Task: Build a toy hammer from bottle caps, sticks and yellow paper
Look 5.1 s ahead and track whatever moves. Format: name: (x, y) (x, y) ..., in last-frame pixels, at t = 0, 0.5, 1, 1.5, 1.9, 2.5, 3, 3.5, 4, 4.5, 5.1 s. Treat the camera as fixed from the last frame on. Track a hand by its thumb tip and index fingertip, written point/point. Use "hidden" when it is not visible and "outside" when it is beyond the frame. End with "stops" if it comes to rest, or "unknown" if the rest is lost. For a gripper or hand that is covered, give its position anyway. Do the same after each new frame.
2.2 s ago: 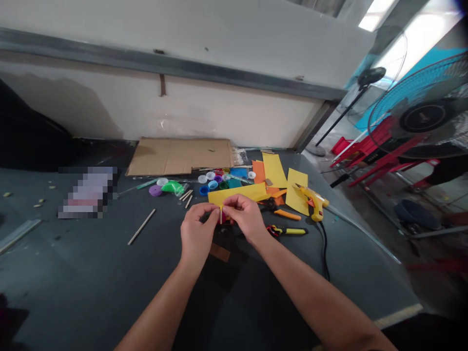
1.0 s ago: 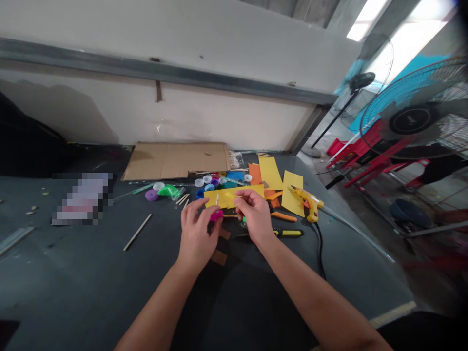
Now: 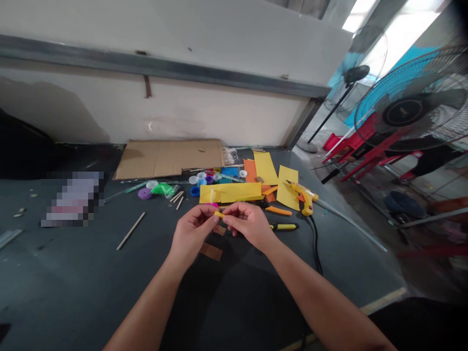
yellow and black snips: (276, 227) (276, 227) (276, 227) (268, 240) (232, 243) (230, 248) stops
small yellow paper piece: (219, 214) (220, 219) (213, 209) (200, 202) (188, 201) (196, 202) (198, 201) (199, 202) stops
left hand: (220, 216)/(217, 213) (218, 216)/(216, 218) (218, 213)/(217, 219) (205, 207)/(204, 215) (194, 206)/(194, 219) (201, 209)/(198, 222) (203, 210)/(199, 223) (204, 210)/(200, 223) (206, 212)/(200, 226) (197, 208)/(195, 225) (199, 208)/(198, 224)
right hand: (222, 219)/(223, 216) (223, 217)/(223, 219) (235, 210)/(233, 209) (274, 257)/(263, 226) (229, 251)/(223, 243) (223, 256)/(220, 251) (222, 256)/(218, 250) (221, 257)/(219, 253) stops

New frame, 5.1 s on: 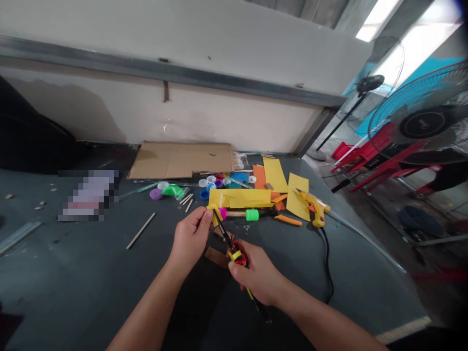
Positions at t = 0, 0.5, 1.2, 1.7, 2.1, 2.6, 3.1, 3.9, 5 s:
toy hammer with green and pink caps: (237, 214) (237, 214) (237, 214) (237, 214) (237, 214) (237, 214) (236, 215) (234, 217) (236, 236)
yellow and black snips: (238, 258) (238, 257) (238, 255) (260, 199) (270, 173) (274, 179) stops
small yellow paper piece: (212, 209) (214, 211) (214, 213) (202, 208) (198, 207) (199, 206) (196, 205) (203, 203) (203, 203)
left hand: (210, 212)/(208, 228) (215, 214)/(211, 231) (215, 213)/(211, 229) (200, 205)/(201, 218) (197, 204)/(199, 214) (200, 205)/(201, 214) (197, 204)/(198, 214) (198, 204)/(194, 192) (223, 214)/(225, 208)

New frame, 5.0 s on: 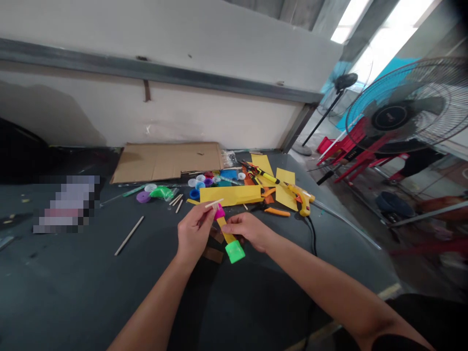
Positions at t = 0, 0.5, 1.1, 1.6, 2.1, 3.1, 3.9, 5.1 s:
toy hammer with green and pink caps: (227, 231) (229, 234) (230, 239) (227, 233) (227, 237) (231, 239) (232, 241) (196, 218)
left hand: (214, 210)/(215, 205) (219, 214)/(223, 207) (220, 215)/(225, 211) (218, 212)/(220, 208) (220, 213)/(222, 210) (223, 218)/(227, 207) (225, 219)/(227, 210) (191, 199)/(191, 196)
right hand: (219, 229)/(224, 234) (221, 229)/(224, 234) (218, 230)/(222, 235) (226, 219)/(224, 230) (223, 225)/(225, 234) (223, 229)/(223, 240) (220, 233)/(223, 242) (230, 215)/(224, 204)

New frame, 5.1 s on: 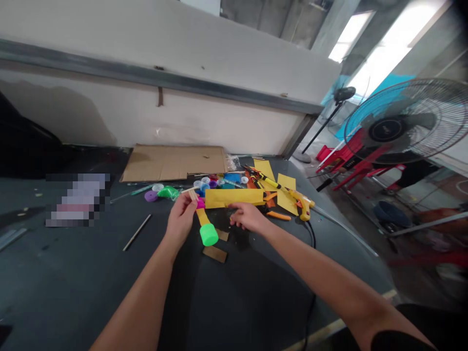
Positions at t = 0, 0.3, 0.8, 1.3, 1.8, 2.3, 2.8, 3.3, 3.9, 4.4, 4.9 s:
toy hammer with green and pink caps: (203, 217) (194, 217) (183, 214) (178, 208) (176, 207) (181, 209) (179, 208) (187, 211) (187, 210) (191, 214) (195, 214)
long folded yellow paper: (234, 198) (238, 183) stops
brown cardboard rectangle: (215, 254) (215, 254) (215, 254) (215, 254) (215, 253) (226, 214) stops
narrow brown cardboard piece: (222, 235) (222, 235) (222, 235) (223, 241) (224, 247) (230, 234) (236, 222) (241, 211) stops
left hand: (199, 199)/(198, 196) (194, 198)/(195, 196) (187, 195)/(189, 194) (176, 192)/(177, 190) (174, 192)/(175, 190) (179, 193)/(180, 190) (176, 192)/(177, 190) (185, 194)/(185, 191) (184, 195)/(185, 192) (191, 195)/(191, 193) (195, 196)/(195, 194)
right hand: (234, 216)/(228, 206) (233, 198)/(228, 188) (223, 211)/(222, 214) (207, 233)/(205, 239) (214, 267)/(214, 233) (227, 220)/(225, 212) (213, 221)/(213, 224) (220, 235)/(222, 232) (225, 224)/(224, 225) (221, 230)/(222, 230) (224, 231)/(225, 229)

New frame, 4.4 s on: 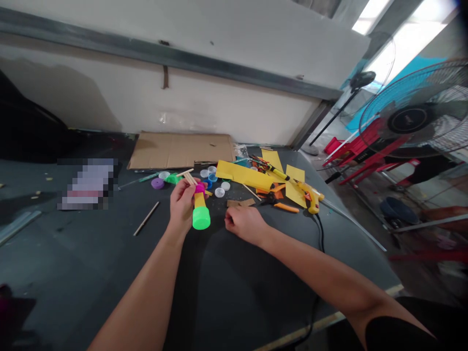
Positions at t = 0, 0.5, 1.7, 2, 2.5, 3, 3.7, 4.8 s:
toy hammer with green and pink caps: (200, 202) (203, 202) (208, 206) (209, 206) (209, 206) (207, 206) (209, 207) (234, 225)
narrow yellow paper strip: hidden hidden hidden (248, 208) (236, 217) (252, 203) hidden (246, 194)
left hand: (200, 183)/(199, 181) (203, 184)/(203, 182) (208, 188)/(209, 185) (209, 188)/(210, 185) (209, 188)/(210, 186) (208, 188)/(209, 185) (210, 188)/(211, 186) (229, 207)/(234, 196)
right hand: (228, 219)/(229, 219) (231, 220)/(232, 218) (226, 217)/(228, 216) (236, 205)/(237, 206) (227, 217)/(228, 216) (242, 201)/(240, 202) (240, 208)/(234, 203) (242, 194)/(240, 193)

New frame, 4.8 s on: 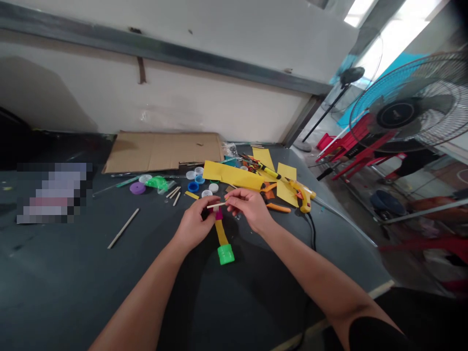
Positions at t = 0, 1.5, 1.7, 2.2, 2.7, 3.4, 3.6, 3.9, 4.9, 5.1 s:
toy hammer with green and pink caps: (221, 232) (222, 237) (221, 237) (219, 236) (211, 236) (224, 240) (221, 244) (227, 238) (233, 236) (233, 236)
narrow yellow paper strip: (233, 198) hidden hidden hidden (223, 206) (231, 204) (233, 203) (236, 202) (226, 207) (226, 206)
left hand: (215, 213)/(221, 201) (214, 213)/(217, 212) (212, 213)/(217, 212) (216, 214)/(221, 206) (219, 209)/(219, 207) (221, 214)/(224, 207) (220, 214)/(224, 207) (221, 211)/(221, 206) (222, 211)/(220, 202) (223, 211)/(222, 206)
right hand: (228, 199)/(227, 198) (229, 217)/(221, 218) (229, 218)/(222, 218) (230, 215)/(223, 215) (231, 205)/(232, 207) (233, 205)/(232, 203) (234, 203)/(232, 207) (235, 204)/(230, 205) (227, 212)/(228, 210) (228, 211)/(227, 210)

